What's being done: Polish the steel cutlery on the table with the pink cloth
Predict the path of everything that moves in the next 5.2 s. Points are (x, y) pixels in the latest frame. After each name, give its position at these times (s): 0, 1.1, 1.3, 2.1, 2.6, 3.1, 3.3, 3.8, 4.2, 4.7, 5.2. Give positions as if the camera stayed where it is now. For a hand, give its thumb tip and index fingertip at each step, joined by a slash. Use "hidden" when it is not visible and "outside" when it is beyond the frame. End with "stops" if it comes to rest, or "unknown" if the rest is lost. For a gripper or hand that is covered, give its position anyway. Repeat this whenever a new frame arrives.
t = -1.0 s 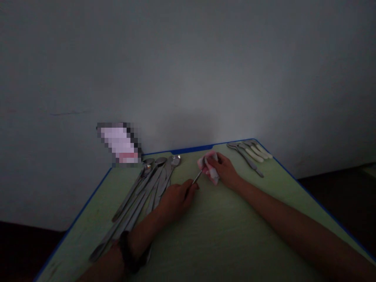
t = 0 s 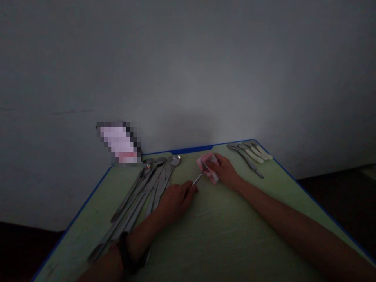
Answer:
steel spoon: (199, 176) (196, 169) (194, 169) (193, 169) (198, 172) (200, 175) (199, 175) (202, 177) stops
pink cloth: (208, 166) (210, 162) (206, 162) (207, 154) (205, 157) (208, 162) (207, 162) (210, 162) stops
left hand: (196, 188)/(195, 193) (191, 182)/(195, 187) (190, 181)/(194, 186) (190, 181)/(194, 184) (193, 185)/(197, 188) (196, 186)/(200, 191) (195, 185)/(200, 190) (198, 190)/(202, 190) (198, 191)/(201, 192) (198, 191)/(198, 200) (198, 191)/(198, 201)
right hand: (208, 161)/(205, 162) (218, 153)/(209, 151) (213, 153)/(208, 152) (209, 157)/(205, 152) (207, 162)/(213, 158) (214, 156)/(208, 162) (208, 160)/(206, 159) (215, 155)/(209, 161) (212, 157)/(209, 160) (215, 156)/(209, 162) (216, 155)/(210, 160)

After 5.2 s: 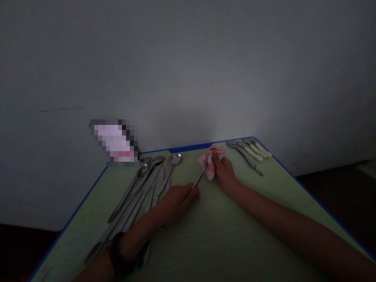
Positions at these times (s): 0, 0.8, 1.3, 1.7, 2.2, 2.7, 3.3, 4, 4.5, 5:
steel spoon: (200, 175) (198, 175) (198, 175) (198, 175) (194, 177) (192, 172) (192, 166) (194, 167) (197, 165) (200, 167)
pink cloth: (210, 161) (207, 162) (210, 158) (207, 159) (205, 160) (200, 156) (201, 156) (204, 155) (203, 157) (208, 153)
left hand: (197, 190)/(197, 200) (195, 190)/(195, 200) (191, 185)/(185, 202) (196, 188)/(189, 203) (192, 186)/(194, 193) (192, 182)/(190, 193) (190, 180)/(190, 168) (190, 184)/(193, 176) (192, 186)/(196, 169) (191, 190)/(197, 173)
right hand: (215, 153)/(209, 158) (213, 153)/(207, 163) (210, 155)/(207, 157) (208, 156)/(206, 159) (206, 155)/(204, 159) (204, 150)/(200, 158) (201, 151)/(198, 156) (208, 148)/(202, 153) (207, 149)/(202, 156) (212, 147)/(207, 150)

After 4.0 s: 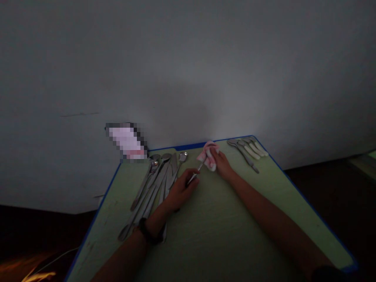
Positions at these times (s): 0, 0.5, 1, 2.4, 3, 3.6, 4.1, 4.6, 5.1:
steel spoon: (200, 167) (203, 165) (205, 167) (207, 171) (206, 171) (204, 172) (206, 169) (205, 168) (205, 165)
left hand: (198, 181)/(199, 174) (199, 183)/(201, 168) (198, 186)/(202, 171) (200, 190)/(205, 173) (200, 189)/(204, 172) (200, 187)/(203, 171) (200, 186)/(202, 169) (201, 186)/(202, 169) (197, 179)/(201, 169)
right hand: (212, 149)/(206, 153) (212, 151)/(207, 156) (215, 149)/(211, 150) (217, 149)/(213, 156) (217, 149)/(212, 154) (209, 154)/(206, 164) (215, 149)/(208, 156) (212, 152)/(208, 157) (214, 149)/(213, 150)

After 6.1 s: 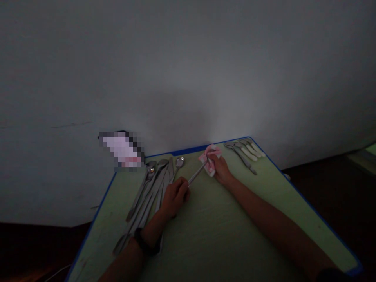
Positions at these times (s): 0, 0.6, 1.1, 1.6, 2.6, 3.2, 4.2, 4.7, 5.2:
left hand: (188, 183)/(187, 193) (195, 188)/(193, 198) (197, 191)/(194, 198) (196, 191)/(199, 186) (200, 192)/(195, 199) stops

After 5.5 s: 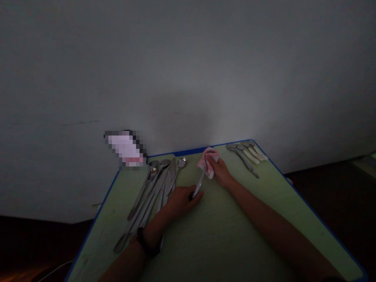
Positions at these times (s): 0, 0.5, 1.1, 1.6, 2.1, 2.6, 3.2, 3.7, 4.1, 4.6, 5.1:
left hand: (202, 195)/(195, 201) (202, 194)/(196, 200) (202, 194)/(196, 200) (201, 194)/(196, 200) (198, 190)/(195, 201) stops
right hand: (209, 157)/(206, 159) (209, 157)/(206, 160) (209, 158)/(205, 159) (209, 158)/(206, 158) (217, 152)/(212, 153) (208, 160)/(206, 159) (211, 157)/(209, 153) (212, 162)/(210, 154) (210, 159)/(208, 156) (212, 157)/(211, 153) (211, 161)/(210, 155)

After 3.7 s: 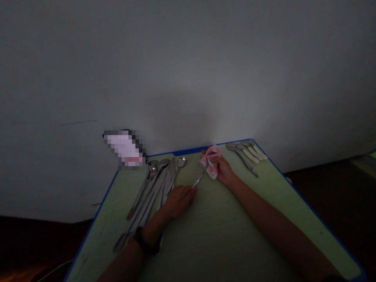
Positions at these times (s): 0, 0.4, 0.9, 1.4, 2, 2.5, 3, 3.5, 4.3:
right hand: (211, 161)/(209, 153) (209, 159)/(208, 156) (212, 156)/(210, 152) (210, 161)/(209, 155) (210, 161)/(208, 155) (210, 161)/(208, 156) (219, 149)/(214, 151) (209, 157)/(210, 154) (209, 159)/(208, 156)

